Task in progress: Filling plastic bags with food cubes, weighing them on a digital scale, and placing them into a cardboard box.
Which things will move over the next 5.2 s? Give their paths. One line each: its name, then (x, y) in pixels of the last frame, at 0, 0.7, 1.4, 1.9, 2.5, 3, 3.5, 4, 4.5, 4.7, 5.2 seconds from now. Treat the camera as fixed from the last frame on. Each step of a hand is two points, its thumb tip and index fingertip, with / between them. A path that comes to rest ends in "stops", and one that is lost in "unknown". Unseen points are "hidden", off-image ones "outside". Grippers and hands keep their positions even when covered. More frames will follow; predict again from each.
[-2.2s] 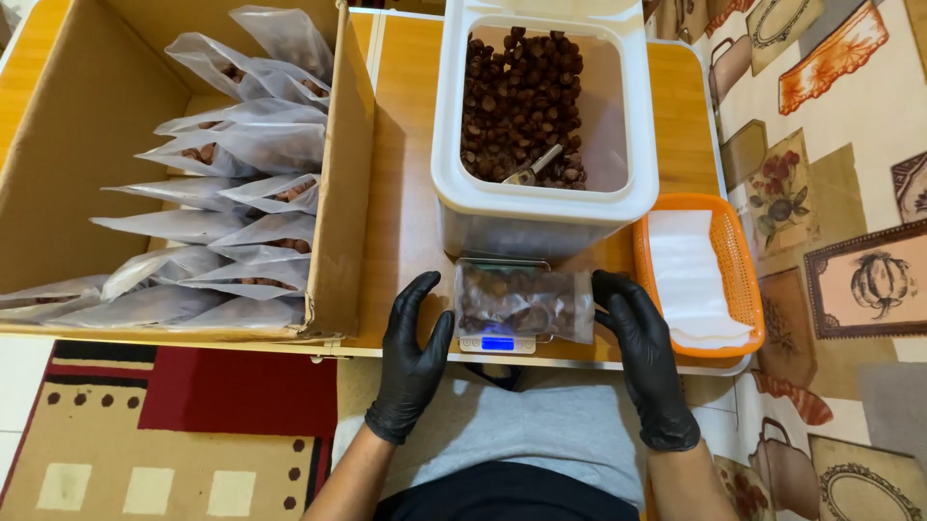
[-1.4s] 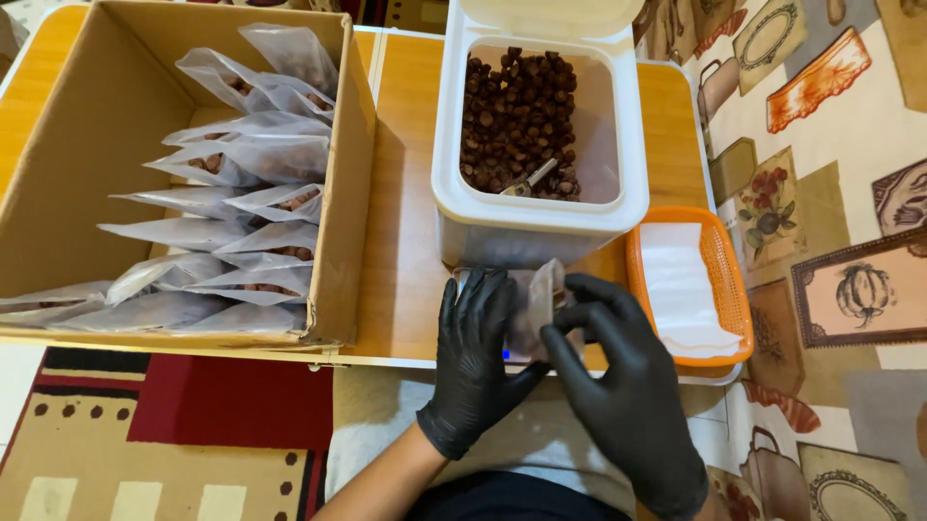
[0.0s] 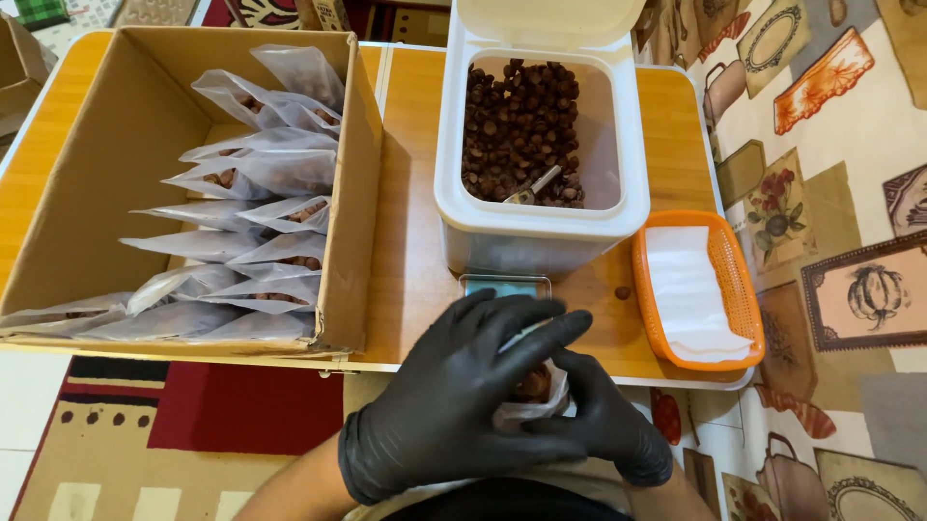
translucent plastic bag filled with brown cubes: (533, 391) (549, 386) (526, 361) (551, 349) (540, 375) (542, 382) (519, 411) (557, 388) (548, 387) (542, 395) (535, 401)
left hand: (583, 446)/(581, 322) (564, 352)/(553, 351) (491, 322)/(483, 309) (522, 309)/(521, 272) (504, 375)/(510, 358) (551, 369)/(558, 351) (511, 345)/(538, 351) (531, 422)/(548, 390) (527, 383)/(536, 405) (515, 387)/(534, 402) (512, 381)/(500, 374)
right hand: (520, 420)/(518, 358) (530, 391)/(533, 347) (519, 386)/(531, 334) (551, 374)/(563, 318) (536, 396)/(530, 338) (521, 390)/(528, 357) (532, 428)/(517, 376) (542, 413)/(535, 357) (605, 443)/(573, 383) (584, 417)/(578, 399) (570, 426)/(567, 395)

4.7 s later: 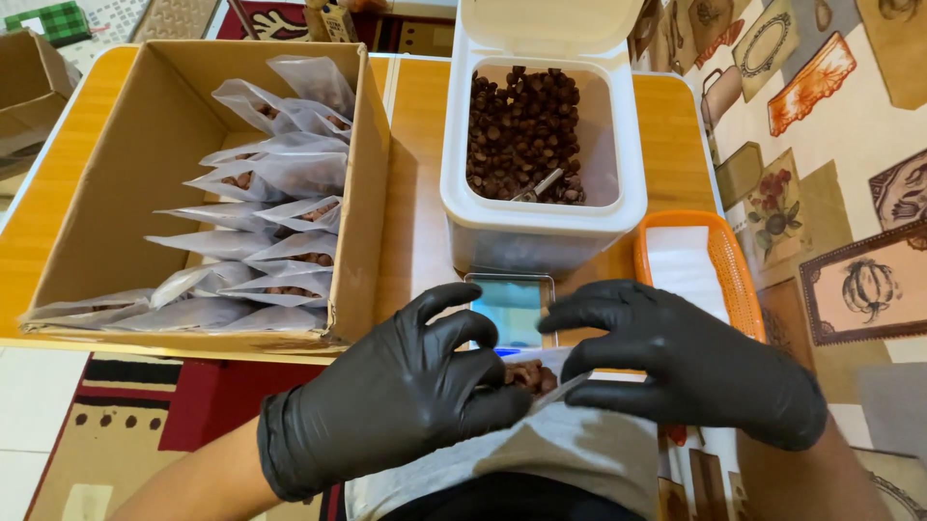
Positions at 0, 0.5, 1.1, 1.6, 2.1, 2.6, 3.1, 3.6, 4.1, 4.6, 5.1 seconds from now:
translucent plastic bag filled with brown cubes: (536, 379) (529, 386) (517, 357) (526, 375) (539, 408) (549, 442) (521, 370) (521, 365) (518, 357) (510, 365) (526, 373)
left hand: (509, 370)/(527, 383) (507, 366)/(496, 360) (532, 368)/(539, 336) (535, 388)/(534, 367) (543, 415)/(512, 411) (541, 431)/(550, 401) (491, 352)/(510, 348) (486, 344)/(486, 335) (470, 331)/(478, 323) (468, 326)/(470, 316) (465, 344)/(481, 290)
right hand: (576, 401)/(571, 386) (562, 409)/(560, 381) (561, 379)/(571, 359) (524, 368)/(544, 364) (548, 366)/(515, 335) (545, 376)/(554, 383) (594, 341)/(568, 300) (572, 347)/(580, 341) (574, 341)/(573, 336) (568, 342)/(572, 341) (589, 334)/(596, 334)

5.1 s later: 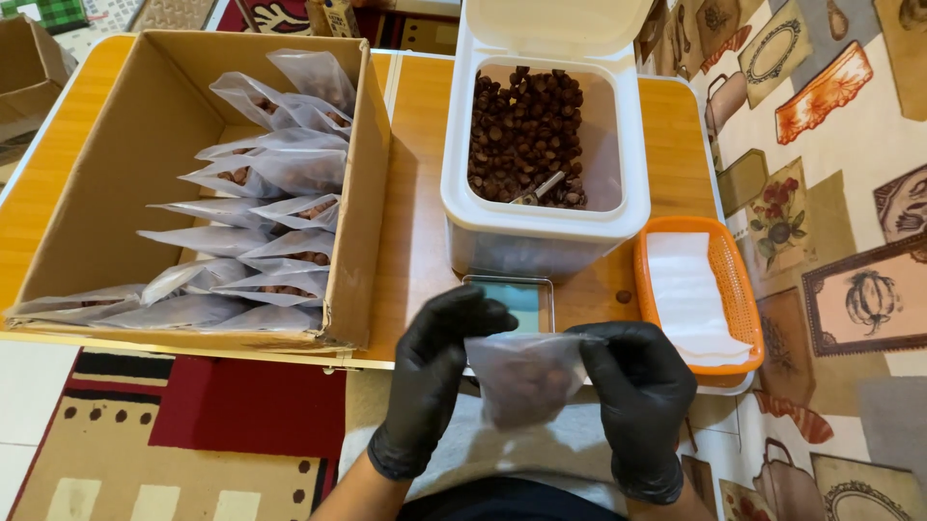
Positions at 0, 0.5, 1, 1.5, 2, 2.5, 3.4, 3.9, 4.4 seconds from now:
translucent plastic bag filled with brown cubes: (524, 378) (514, 380) (503, 383) (512, 375) (508, 376) (509, 373) (515, 380) (527, 375) (527, 388)
left hand: (463, 348)/(480, 292) (465, 357)/(468, 349) (452, 341)/(451, 332) (486, 352)/(494, 337) (480, 346)/(503, 340) (534, 394)/(514, 336) (544, 398)/(525, 362) (550, 414)/(527, 360) (551, 421)/(535, 371)
right hand: (589, 339)/(596, 339) (566, 352)/(577, 345) (561, 359)/(564, 349) (573, 347)/(574, 336) (514, 351)/(526, 344) (515, 337)/(515, 329) (492, 322)/(529, 332) (510, 308)/(526, 305) (501, 322)/(534, 323)

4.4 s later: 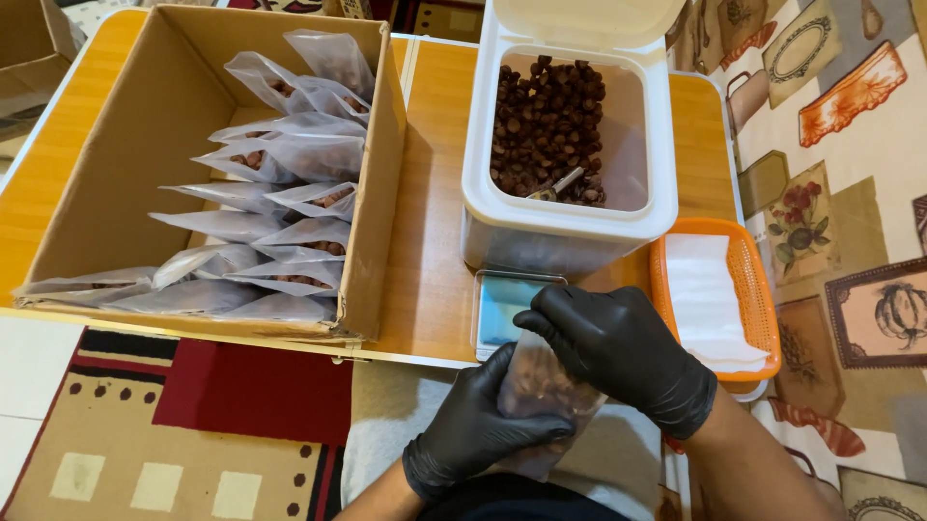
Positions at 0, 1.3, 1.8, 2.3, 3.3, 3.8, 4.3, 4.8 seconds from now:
translucent plastic bag filled with brown cubes: (545, 391) (512, 309) (303, 170) (111, 143) (196, 245) (198, 216) stops
left hand: (568, 425)/(551, 373) (394, 303)/(386, 292) outside outside (48, 248)/(42, 238) outside (522, 418)/(523, 414) (724, 403)/(722, 391)
right hand: (521, 322)/(555, 324) (566, 299)/(568, 286) (240, 138)/(260, 143) outside (174, 235)/(189, 233) (154, 222)/(164, 216) (589, 340)/(575, 339) (759, 386)/(767, 367)

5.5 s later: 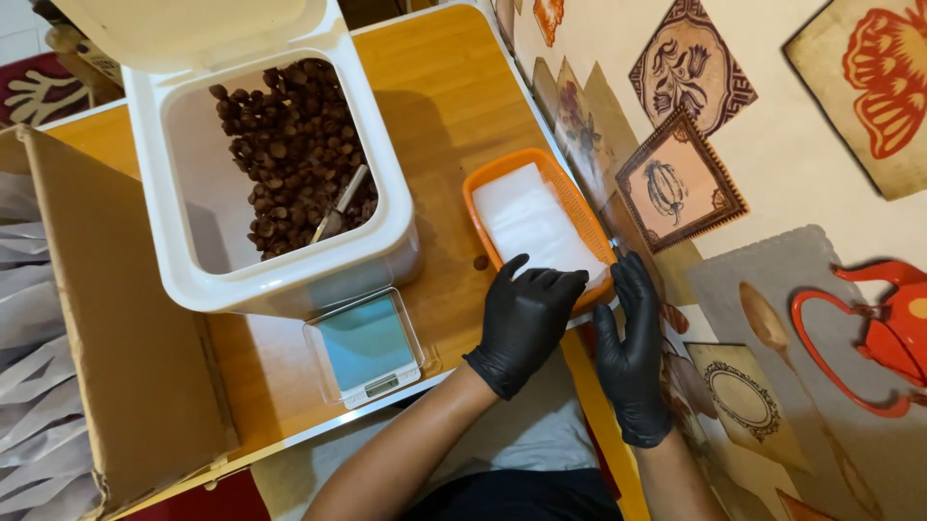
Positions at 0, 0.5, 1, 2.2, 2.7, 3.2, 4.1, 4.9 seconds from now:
empty translucent plastic bag: (536, 229) (524, 294) (397, 405) (345, 430) stops
left hand: (570, 287)/(582, 280) (491, 287)/(494, 278) (336, 406)/(343, 389) (274, 432)/(281, 414) (265, 440)/(278, 419) (262, 435)/(273, 413) (267, 415)/(285, 419) (260, 423)/(262, 424)
right hand: (601, 301)/(625, 258) (550, 279)/(556, 265) (478, 362)/(474, 349) (429, 336)/(429, 332) (422, 340)/(415, 340) (429, 337)/(418, 355) (436, 332)/(429, 364) (440, 327)/(437, 347)

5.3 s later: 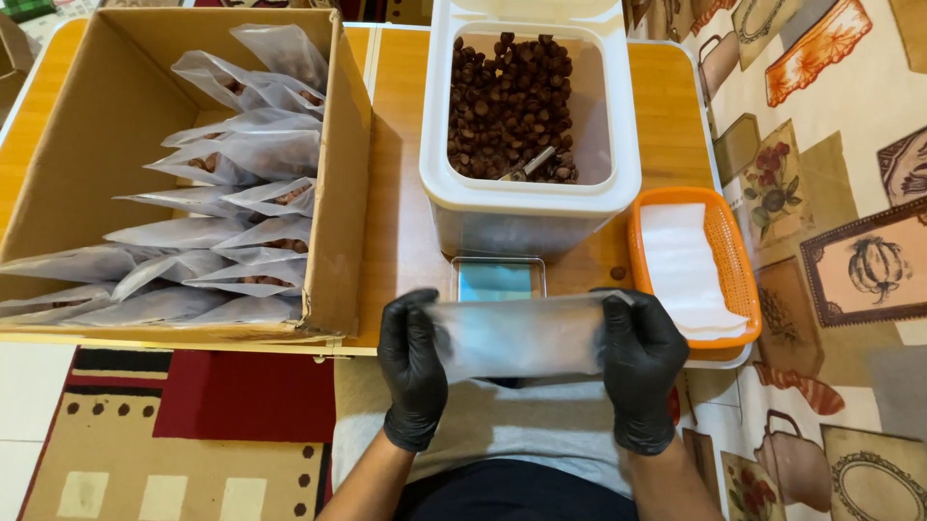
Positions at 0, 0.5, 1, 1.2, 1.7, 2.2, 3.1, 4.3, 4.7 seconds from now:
empty translucent plastic bag: (519, 337) (523, 336) (520, 350) (517, 339) (537, 355) (517, 293) (510, 318) (506, 316) (472, 299)
left hand: (410, 306)/(422, 289) (488, 326)/(496, 318) (483, 324)/(498, 322) (475, 319)/(487, 315) (486, 330)/(510, 324) (540, 351)/(534, 299) (464, 342)/(462, 331) (476, 337)/(473, 326) (473, 365)/(478, 359)
right hand: (611, 289)/(605, 294) (560, 346)/(553, 303) (545, 360)/(529, 311) (547, 358)/(530, 313) (569, 343)/(533, 299) (567, 307)/(553, 275) (552, 322)/(570, 299) (554, 326)/(548, 317) (541, 352)/(538, 363)

